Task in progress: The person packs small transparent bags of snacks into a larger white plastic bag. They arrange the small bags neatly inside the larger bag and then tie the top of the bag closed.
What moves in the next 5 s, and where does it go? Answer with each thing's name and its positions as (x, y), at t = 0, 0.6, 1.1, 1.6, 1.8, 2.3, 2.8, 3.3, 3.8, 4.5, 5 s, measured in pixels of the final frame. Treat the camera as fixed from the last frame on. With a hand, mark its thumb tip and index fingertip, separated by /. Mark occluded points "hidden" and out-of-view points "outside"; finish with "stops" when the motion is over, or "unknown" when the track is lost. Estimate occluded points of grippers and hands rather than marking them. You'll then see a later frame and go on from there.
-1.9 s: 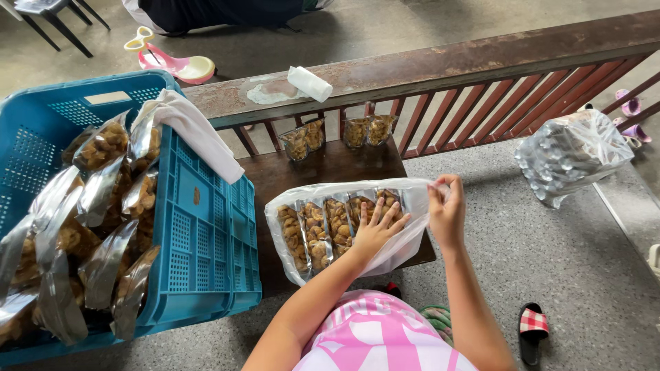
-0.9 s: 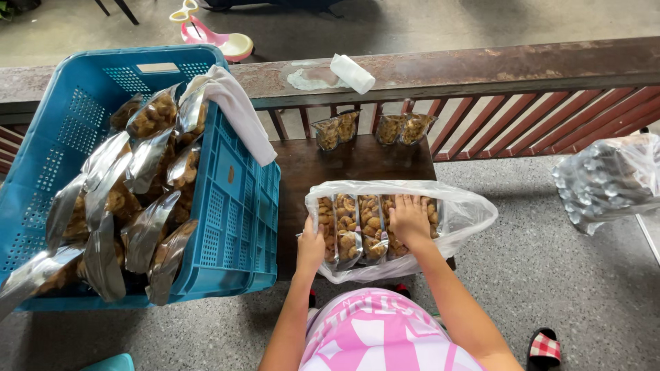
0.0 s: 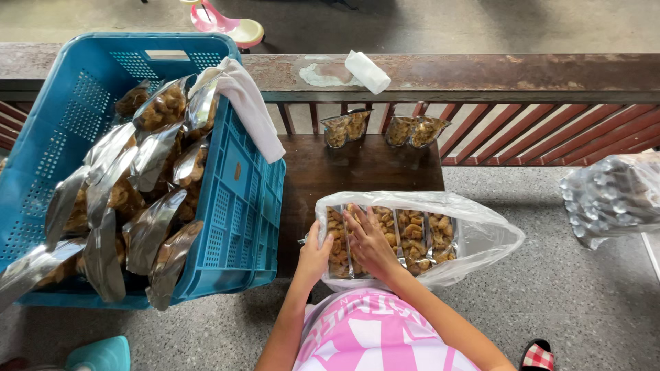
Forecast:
white plastic bag of snack packs: (397, 238) (394, 243) (384, 246) (414, 260) (403, 250) (403, 257) (397, 234) (417, 259) (406, 241) (392, 242) (388, 245)
left hand: (332, 234)/(319, 217) (311, 241)/(311, 226) (289, 236)/(294, 225) (277, 287)/(256, 223) (348, 275)/(342, 228) (249, 222)/(261, 213) (387, 246)/(393, 228) (417, 301)/(404, 224) (403, 240)/(404, 235) (424, 241)/(422, 225) (359, 269)/(333, 188)
right hand: (348, 238)/(345, 212) (400, 231)/(399, 222) (472, 251)/(487, 234) (613, 263)/(650, 222) (457, 265)/(478, 232) outside/(656, 245) (415, 240)/(418, 226) (492, 265)/(532, 218) outside/(647, 226) (444, 213)/(434, 213) (428, 216)/(422, 217)

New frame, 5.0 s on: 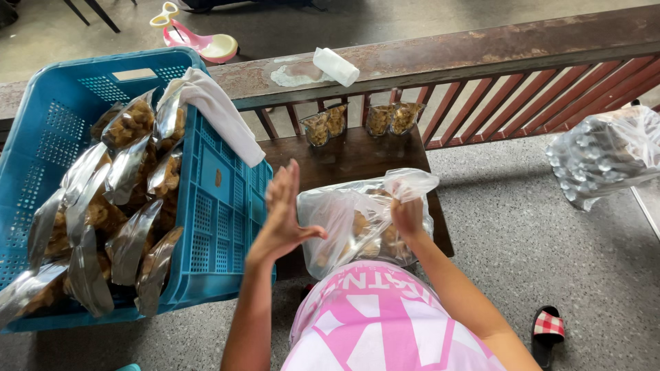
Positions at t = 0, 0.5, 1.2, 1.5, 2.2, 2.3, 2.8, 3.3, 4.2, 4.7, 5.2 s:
left hand: (329, 241)/(293, 169) (331, 204)/(343, 198) (362, 210)/(363, 195) (323, 227)/(326, 167) (327, 179)/(336, 201) (345, 184)/(348, 206) (354, 193)/(353, 207) (354, 189)/(353, 203) (359, 205)/(363, 191) (360, 200)/(365, 197) (337, 178)/(356, 194)
right hand: (397, 188)/(392, 190) (379, 195)/(379, 190) (383, 197)/(380, 191) (384, 190)/(384, 187) (390, 192)/(389, 190) (408, 173)/(397, 190) (587, 206)/(546, 163) (392, 201)/(382, 190) (478, 145)/(461, 147) (407, 193)/(413, 169) (393, 185)/(391, 182)

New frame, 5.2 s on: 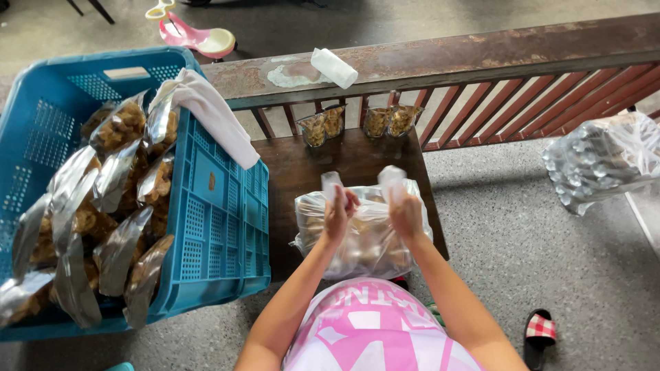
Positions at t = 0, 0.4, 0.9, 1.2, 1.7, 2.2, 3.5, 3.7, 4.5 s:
left hand: (338, 188)/(357, 204) (290, 251)/(301, 178) (327, 186)/(339, 199) (367, 206)/(357, 202) (367, 203)/(361, 199) (353, 188)/(359, 204) (365, 204)/(361, 193) (367, 208)/(370, 198) (353, 212)/(348, 198)
right hand: (394, 194)/(393, 191) (384, 196)/(388, 188) (382, 198)/(385, 192) (370, 204)/(375, 197) (370, 194)/(379, 194) (358, 209)/(374, 195) (379, 212)/(376, 206) (378, 217)/(372, 213) (386, 219)/(392, 216)

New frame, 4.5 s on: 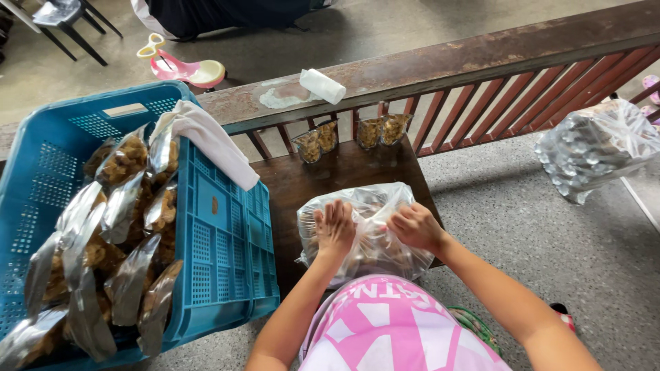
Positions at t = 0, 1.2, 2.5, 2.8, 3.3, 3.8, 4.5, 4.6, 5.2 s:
left hand: (353, 222)/(347, 209) (368, 222)/(364, 216) (349, 225)/(361, 206) (371, 217)/(366, 212) (365, 215)/(359, 210) (371, 208)/(374, 200) (370, 211)/(361, 210) (366, 216)/(364, 211) (364, 217)/(353, 207)
right hand: (386, 226)/(391, 222) (376, 218)/(379, 200) (384, 209)/(382, 212) (373, 202)/(370, 200) (371, 214)/(370, 209) (368, 215)/(364, 213) (368, 209)/(370, 216) (369, 207)/(373, 219) (368, 221)/(363, 210)

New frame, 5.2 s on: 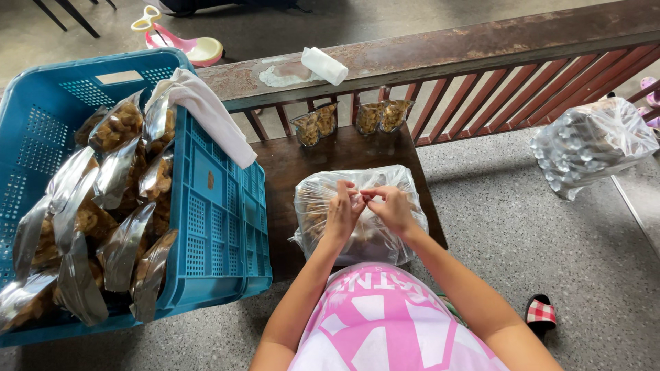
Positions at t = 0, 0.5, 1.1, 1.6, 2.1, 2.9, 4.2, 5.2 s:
left hand: (363, 197)/(353, 186) (363, 199)/(352, 190) (358, 197)/(361, 192) (357, 203)/(363, 195) (370, 200)/(368, 198) (366, 192)/(370, 200) (361, 192)/(356, 192) (367, 191)/(365, 191)
right hand: (367, 201)/(363, 191) (366, 201)/(361, 193) (370, 198)/(369, 195) (369, 199)/(377, 194) (383, 194)/(384, 196) (371, 202)/(376, 198) (370, 214)/(375, 216) (368, 206)/(374, 211)

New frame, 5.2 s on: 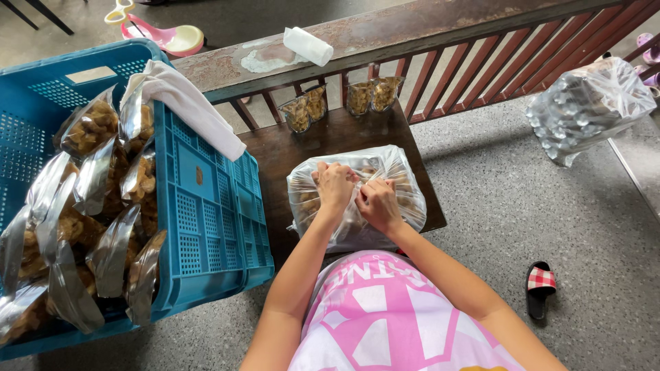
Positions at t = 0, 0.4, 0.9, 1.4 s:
white plastic bag of snack packs: (356, 199) (358, 201) (357, 200) (376, 184)
left hand: (356, 176)/(354, 176) (338, 179)/(327, 165) (296, 198)/(293, 191) (316, 179)/(322, 176)
right hand: (357, 192)/(364, 196) (393, 190)/(390, 197) (419, 187)/(422, 178) (438, 174)/(433, 169)

